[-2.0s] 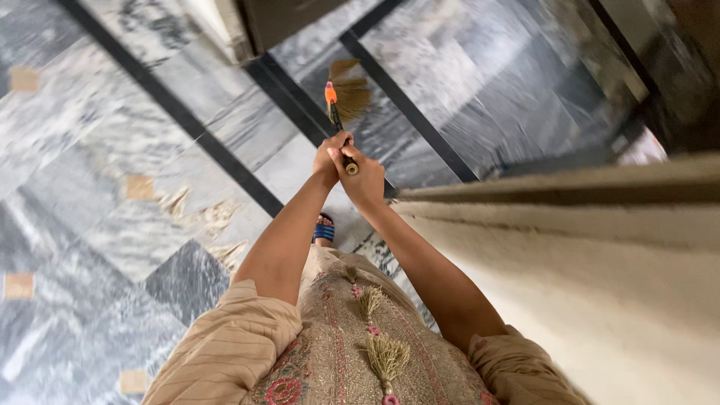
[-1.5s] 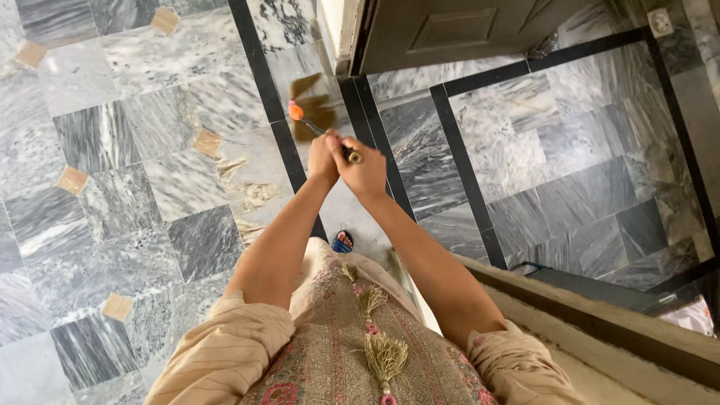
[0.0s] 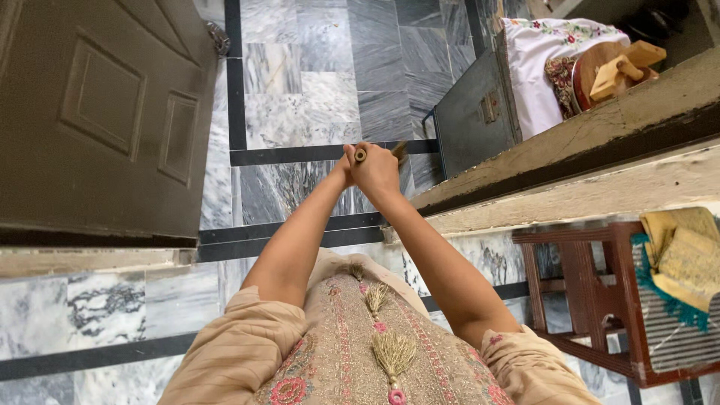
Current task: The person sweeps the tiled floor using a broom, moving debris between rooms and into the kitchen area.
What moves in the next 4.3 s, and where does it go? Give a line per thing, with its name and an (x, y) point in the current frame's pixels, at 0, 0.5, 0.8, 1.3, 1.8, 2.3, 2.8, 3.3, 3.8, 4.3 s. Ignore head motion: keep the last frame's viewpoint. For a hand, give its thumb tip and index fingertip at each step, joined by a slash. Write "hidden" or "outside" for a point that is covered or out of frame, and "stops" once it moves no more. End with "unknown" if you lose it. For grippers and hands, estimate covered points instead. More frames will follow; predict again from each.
grass broom with black handle and orange collar: (380, 155) (279, 107) (339, 87) (365, 100) outside (421, 22) outside outside outside outside
left hand: (377, 158)/(378, 159) (334, 129)/(329, 135) (354, 125)/(355, 125) (366, 112)/(370, 120) (394, 32)/(392, 34) (422, 47)/(421, 50) (420, 13)/(413, 16) (458, 16)/(458, 16) outside outside
right hand: (345, 145)/(356, 152) (320, 131)/(326, 138) (329, 128)/(339, 133) (352, 91)/(355, 96) (390, 0)/(391, 17) outside/(419, 14) outside outside outside outside

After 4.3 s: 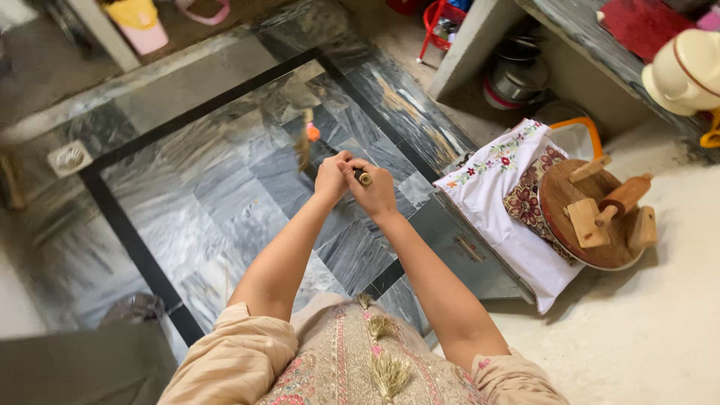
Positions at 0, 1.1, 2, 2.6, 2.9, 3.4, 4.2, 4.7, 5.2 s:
grass broom with black handle and orange collar: (318, 141) (366, 71) (448, 93) (370, 66) (375, 32) (468, 52) (473, 67) (474, 3) (533, 31)
left hand: (354, 163)/(350, 160) (391, 112)/(387, 110) (445, 123)/(443, 121) (399, 90)/(394, 94) (402, 66)/(398, 68) (464, 82)/(465, 80) (465, 97)/(465, 100) (482, 38)/(475, 46) (530, 50)/(521, 61)
right hand: (340, 165)/(347, 167) (387, 93)/(391, 99) (439, 78)/(441, 87) (400, 62)/(401, 72) (412, 42)/(411, 52) (461, 43)/(463, 54) (464, 40)/(467, 52) outside/(483, 10) outside/(533, 4)

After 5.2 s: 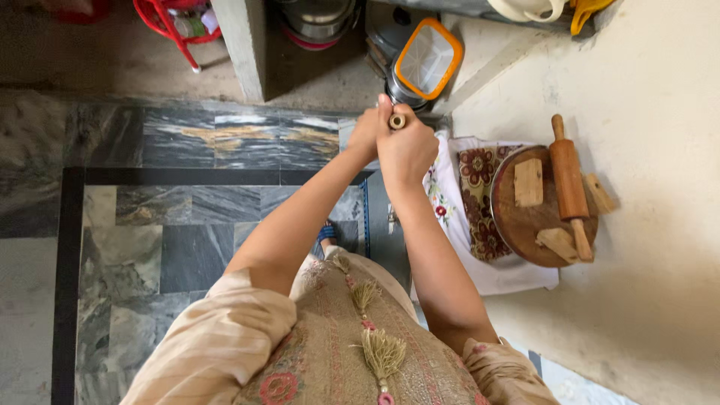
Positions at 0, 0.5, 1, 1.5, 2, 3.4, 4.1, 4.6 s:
grass broom with black handle and orange collar: (396, 121) (386, 116) (257, 118) (150, 230) (140, 114) (108, 199) (77, 106) (77, 171)
left hand: (392, 113)/(387, 123) (391, 123)/(391, 127) (273, 137)/(265, 134) (204, 182)/(201, 190) (211, 134)/(198, 128) (175, 170)/(172, 174) (157, 119)/(147, 118) (161, 154)/(158, 157)
right hand: (381, 98)/(390, 126) (377, 96)/(385, 111) (245, 132)/(253, 131) (206, 186)/(201, 183) (215, 151)/(205, 149) (165, 175)/(158, 175) (139, 143)/(133, 142) (136, 161)/(130, 160)

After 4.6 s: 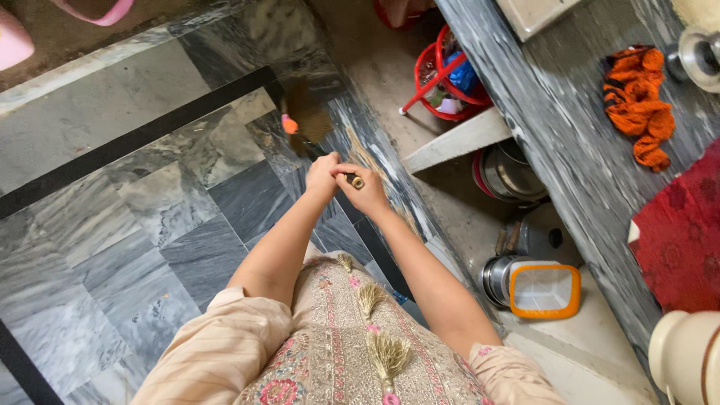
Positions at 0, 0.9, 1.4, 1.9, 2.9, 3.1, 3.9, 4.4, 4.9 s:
grass broom with black handle and orange collar: (299, 133) (307, 69) (219, 56) outside (151, 21) (123, 76) (148, 64) (197, 205) (186, 218)
left hand: (344, 169)/(338, 167) (323, 114)/(322, 105) (292, 94)/(288, 93) (306, 8)/(302, 6) (219, 51)/(216, 52) (195, 87)/(188, 89) (211, 90)/(200, 85) (237, 191)/(234, 192) (213, 157)/(203, 157)
right hand: (337, 175)/(334, 170) (290, 116)/(289, 108) (277, 87)/(274, 81) outside (208, 32)/(199, 29) (189, 73)/(181, 71) (202, 109)/(196, 107) (237, 214)/(229, 211) (219, 183)/(210, 184)

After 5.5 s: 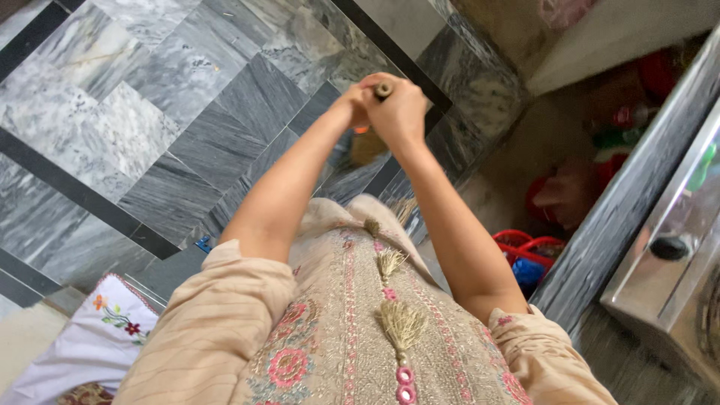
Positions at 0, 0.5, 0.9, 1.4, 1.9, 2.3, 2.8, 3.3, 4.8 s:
grass broom with black handle and orange collar: (363, 128) (200, 86) outside (450, 35) outside outside outside outside outside
left hand: (387, 113)/(388, 99) (274, 77)/(268, 86) (342, 30)/(336, 34) (444, 74)/(445, 69) outside outside (496, 1)/outside outside outside
right hand: (367, 89)/(365, 82) (272, 94)/(264, 85) (323, 50)/(321, 40) (437, 37)/(438, 32) outside outside outside outside outside

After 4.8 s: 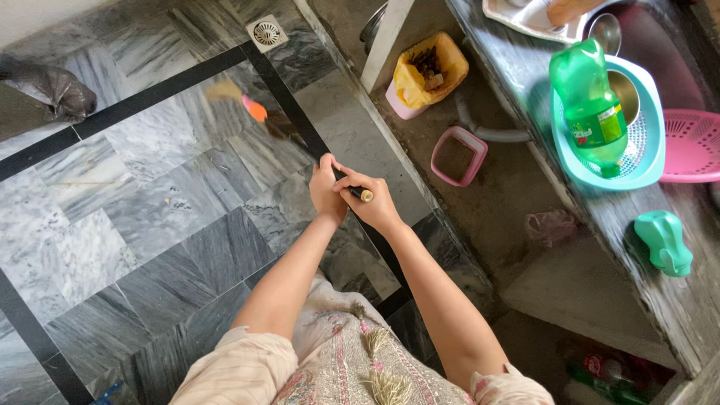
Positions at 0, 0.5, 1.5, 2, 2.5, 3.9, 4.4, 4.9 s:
grass broom with black handle and orange collar: (271, 123) (347, 111) (314, 44) outside outside (187, 65) (205, 197) (51, 236)
left hand: (340, 169)/(335, 165) (369, 159)/(366, 159) (343, 88)/(338, 88) (347, 9)/(340, 11) (332, 11)/(328, 10) (203, 64)/(195, 58) (194, 171)/(197, 167) (110, 180)/(110, 179)
right hand: (343, 190)/(339, 188) (350, 179)/(349, 175) (327, 95)/(325, 90) (352, 8)/(349, 9) outside (161, 65)/(152, 62) (160, 186)/(154, 185) (72, 208)/(65, 199)

